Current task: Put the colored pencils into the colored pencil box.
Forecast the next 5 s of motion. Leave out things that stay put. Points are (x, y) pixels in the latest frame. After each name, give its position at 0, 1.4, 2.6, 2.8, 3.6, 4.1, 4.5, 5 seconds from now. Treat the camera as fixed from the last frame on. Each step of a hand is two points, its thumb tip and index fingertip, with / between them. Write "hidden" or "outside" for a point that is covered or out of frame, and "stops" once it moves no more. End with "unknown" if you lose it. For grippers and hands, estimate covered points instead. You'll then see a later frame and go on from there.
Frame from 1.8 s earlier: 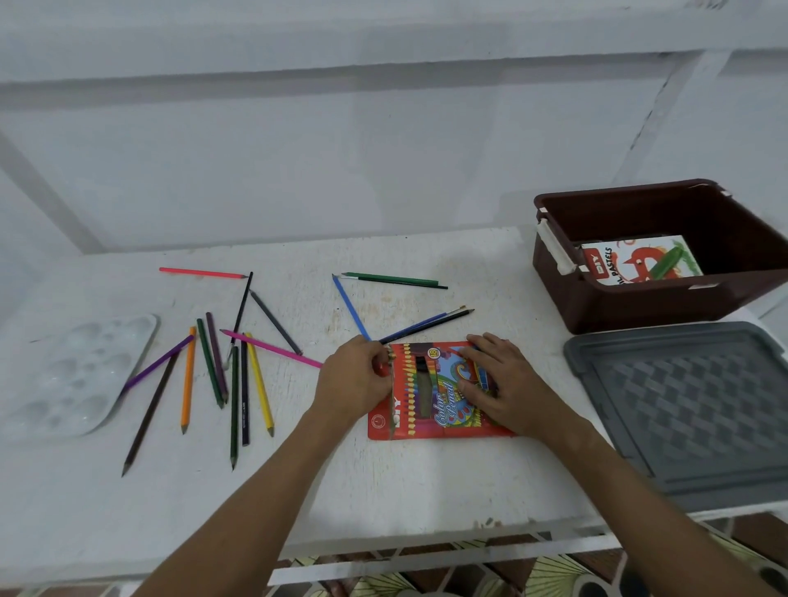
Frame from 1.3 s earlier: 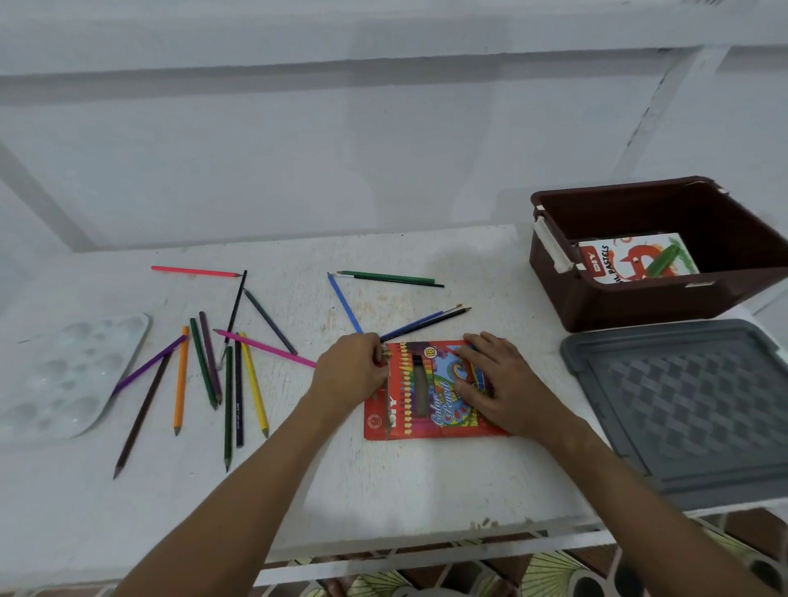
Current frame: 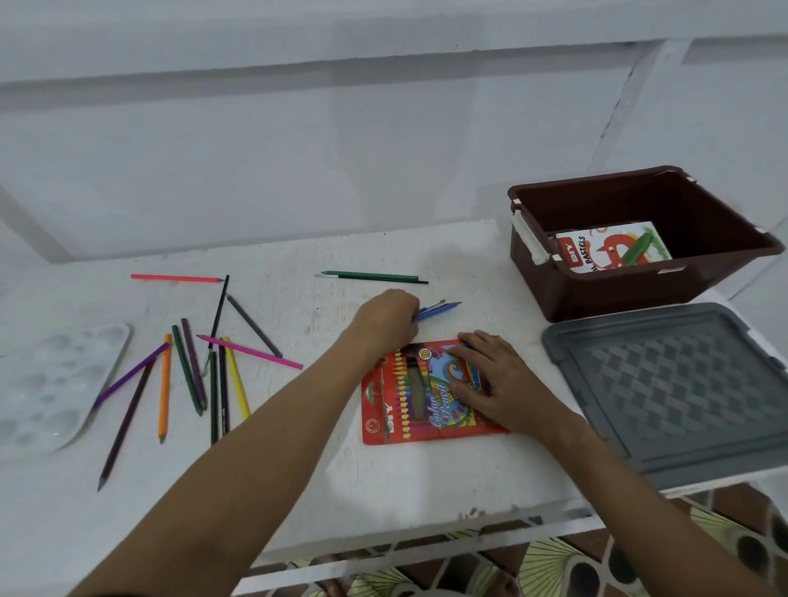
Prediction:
blue pencil: (437, 310) (362, 385) (369, 379) (366, 380) hidden hidden hidden hidden
navy pencil: (428, 308) (365, 377) (370, 374) (370, 373) hidden hidden hidden hidden
green pencil: (372, 275) (372, 275) (372, 275) (372, 275) (372, 275) (372, 275) (384, 277) (351, 279)
left hand: (411, 318)/(409, 316) (350, 369)/(355, 348) (386, 377)/(382, 362) (374, 386)/(366, 363) (387, 371)/(383, 362) (357, 332)/(357, 322) (346, 273)/(365, 268) (317, 281)/(325, 279)
right hand: (453, 381)/(450, 344) (454, 375)/(453, 344) (455, 375)/(452, 342) (455, 376)/(452, 343) (453, 377)/(452, 342) (455, 372)/(451, 342) (453, 372)/(451, 341) (438, 368)/(436, 337)

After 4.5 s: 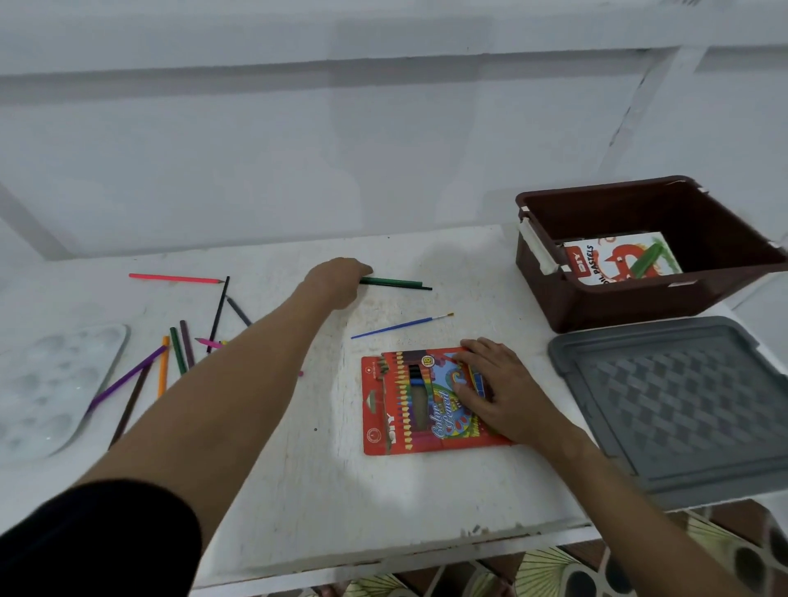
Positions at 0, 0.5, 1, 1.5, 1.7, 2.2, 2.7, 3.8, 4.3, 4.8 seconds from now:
green pencil: (388, 282) (354, 284) (276, 358) (302, 374) (317, 394) (325, 403) (347, 418) hidden hidden hidden
pink pencil: (212, 343) (212, 343) (244, 377) (268, 399) (281, 423) (289, 434) (298, 441) (322, 426) (326, 427) (335, 421)
left hand: (349, 277)/(368, 272) (319, 285)/(327, 284) (237, 346)/(251, 341) (267, 362)/(279, 353) (280, 387)/(293, 375) (289, 408)/(302, 391) (341, 415)/(339, 382) (355, 403)/(360, 388) (343, 405)/(344, 397) (363, 403)/(361, 382)
right hand: (457, 382)/(455, 351) (441, 378)/(440, 345) (428, 378)/(426, 345) stops

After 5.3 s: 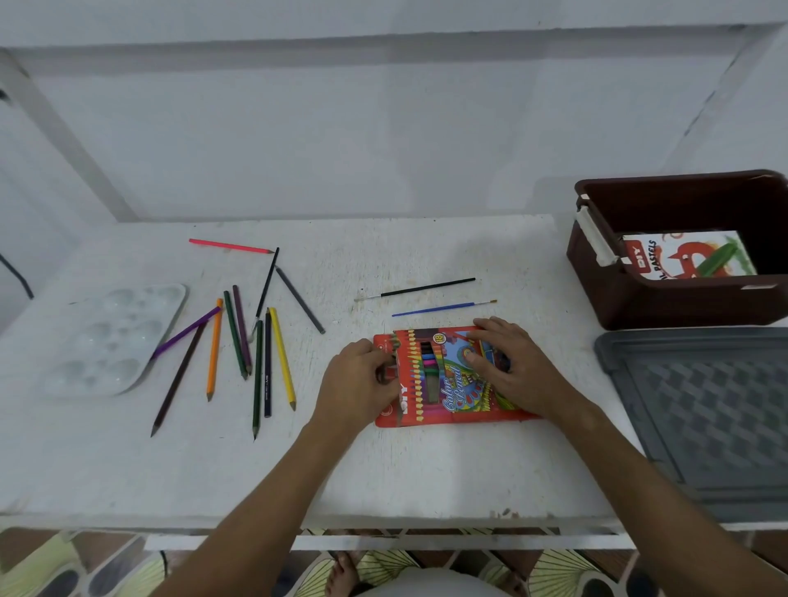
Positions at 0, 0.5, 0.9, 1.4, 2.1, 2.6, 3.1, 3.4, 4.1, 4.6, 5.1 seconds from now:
yellow pencil: (283, 358) (283, 358) (283, 358) (283, 358) (283, 358) (283, 358) (283, 358) (275, 361) (326, 380) (360, 394) (369, 410)
black pencil: (267, 363) (267, 363) (267, 363) (267, 363) (267, 339) (247, 346) (283, 383) (296, 380) (319, 364) (334, 379) (349, 395)
left hand: (408, 374)/(395, 358) (413, 377)/(397, 361) (410, 369)/(390, 368) (400, 364)/(394, 354) (265, 371)/(270, 375) (240, 351)/(233, 351) (269, 329)/(265, 345) (294, 340)/(274, 355) (295, 371)/(300, 371) (365, 391)/(375, 382) (360, 406)/(349, 379)
right hand: (469, 355)/(467, 330) (468, 358)/(467, 331) (469, 359)/(468, 331) (465, 362)/(466, 331) (444, 359)/(446, 326) stops

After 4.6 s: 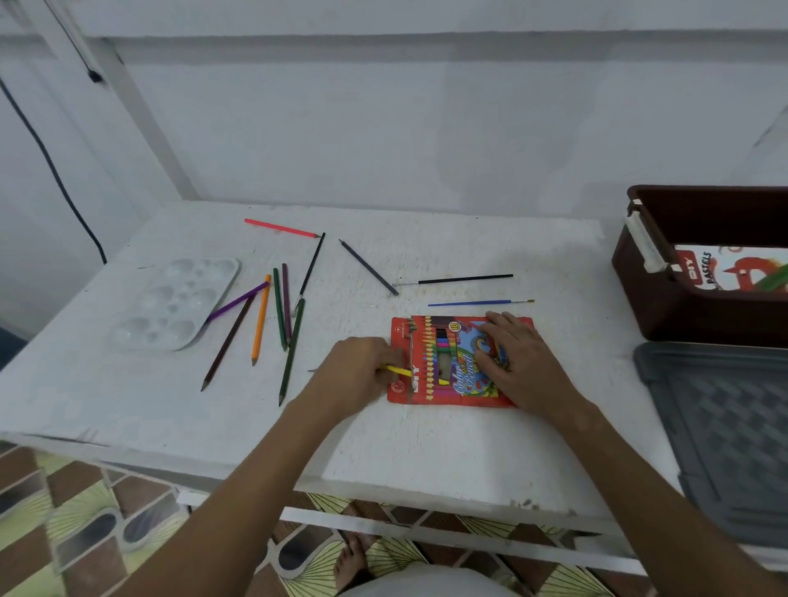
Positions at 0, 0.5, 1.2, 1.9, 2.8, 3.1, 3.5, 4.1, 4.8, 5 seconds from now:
yellow pencil: (396, 369) (402, 387) (397, 367) (403, 366) hidden hidden hidden hidden hidden hidden
black pencil: (369, 357) (382, 373) (392, 360) (383, 360) hidden hidden hidden hidden hidden hidden
plum pencil: (287, 304) (287, 304) (287, 304) (287, 304) (287, 304) (287, 304) (287, 304) (287, 304) (280, 304) (291, 333)
left hand: (398, 371)/(408, 365) (392, 386)/(383, 360) (398, 366)/(396, 355) (360, 361)/(367, 354) (417, 357)/(415, 350) (416, 358)/(408, 347) (416, 355)/(413, 344) (286, 318)/(280, 331) (272, 346)/(261, 346) (272, 346)/(269, 347)
right hand: (477, 351)/(481, 320) (476, 351)/(482, 320) (476, 350)/(482, 316) (481, 348)/(485, 319) (479, 348)/(483, 319) (481, 348)/(484, 319) (477, 347)/(480, 317) (442, 345)/(445, 317) stops

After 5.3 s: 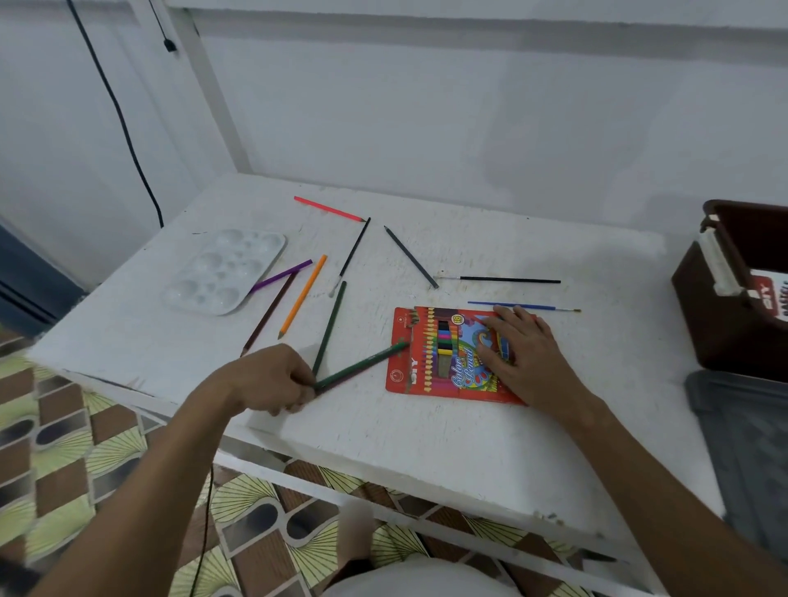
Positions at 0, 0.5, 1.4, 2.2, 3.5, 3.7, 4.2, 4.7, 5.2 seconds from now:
dark green pencil: (362, 366) (362, 375) (403, 360) hidden hidden hidden hidden hidden hidden
orange pencil: (303, 297) (303, 297) (303, 297) (303, 297) (303, 297) (303, 297) (303, 297) (307, 287) (313, 312)
left hand: (307, 393)/(313, 406) (302, 386)/(314, 384) (401, 358)/(410, 345) (415, 364)/(412, 351) (419, 361)/(412, 354) (421, 362)/(408, 359) (402, 352)/(411, 346) (295, 316)/(290, 326) (327, 338)/(311, 354)
right hand: (480, 345)/(485, 315) (481, 346)/(487, 315) (480, 345)/(486, 314) (479, 346)/(486, 315) (480, 345)/(486, 314) (480, 344)/(486, 313) (474, 347)/(481, 314) (464, 345)/(471, 313) (463, 345)/(470, 315)

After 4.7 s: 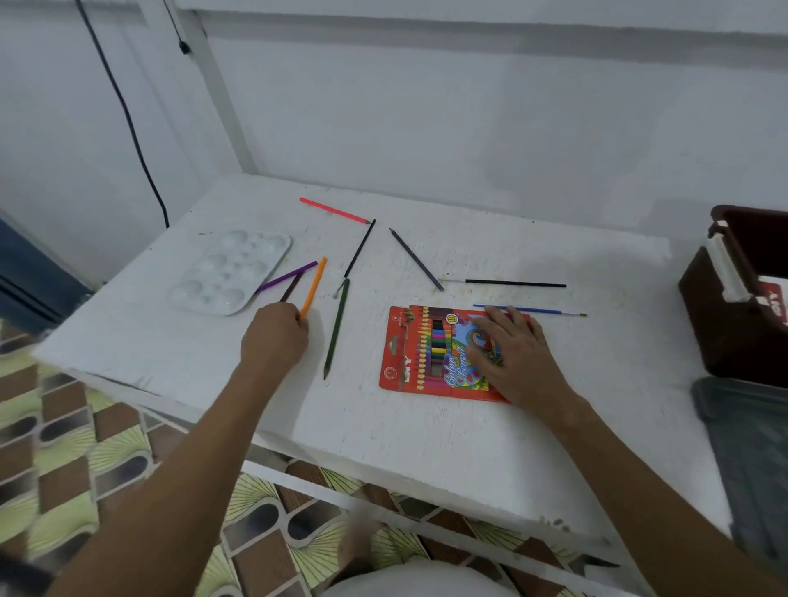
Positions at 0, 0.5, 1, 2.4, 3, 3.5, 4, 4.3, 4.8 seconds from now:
orange pencil: (313, 289) (321, 313) (318, 336) (359, 371) (382, 364) (389, 371) hidden hidden hidden
olive green pencil: (336, 329) (334, 319) (324, 337) (366, 370) (383, 360) (390, 365) hidden hidden hidden
left hand: (299, 318)/(294, 327) (331, 340)/(315, 356) (312, 363)/(305, 374) (314, 361)/(327, 356) (378, 365)/(382, 346) (396, 376)/(397, 353) (407, 369)/(402, 359) (405, 368)/(404, 357) (408, 372)/(397, 367)

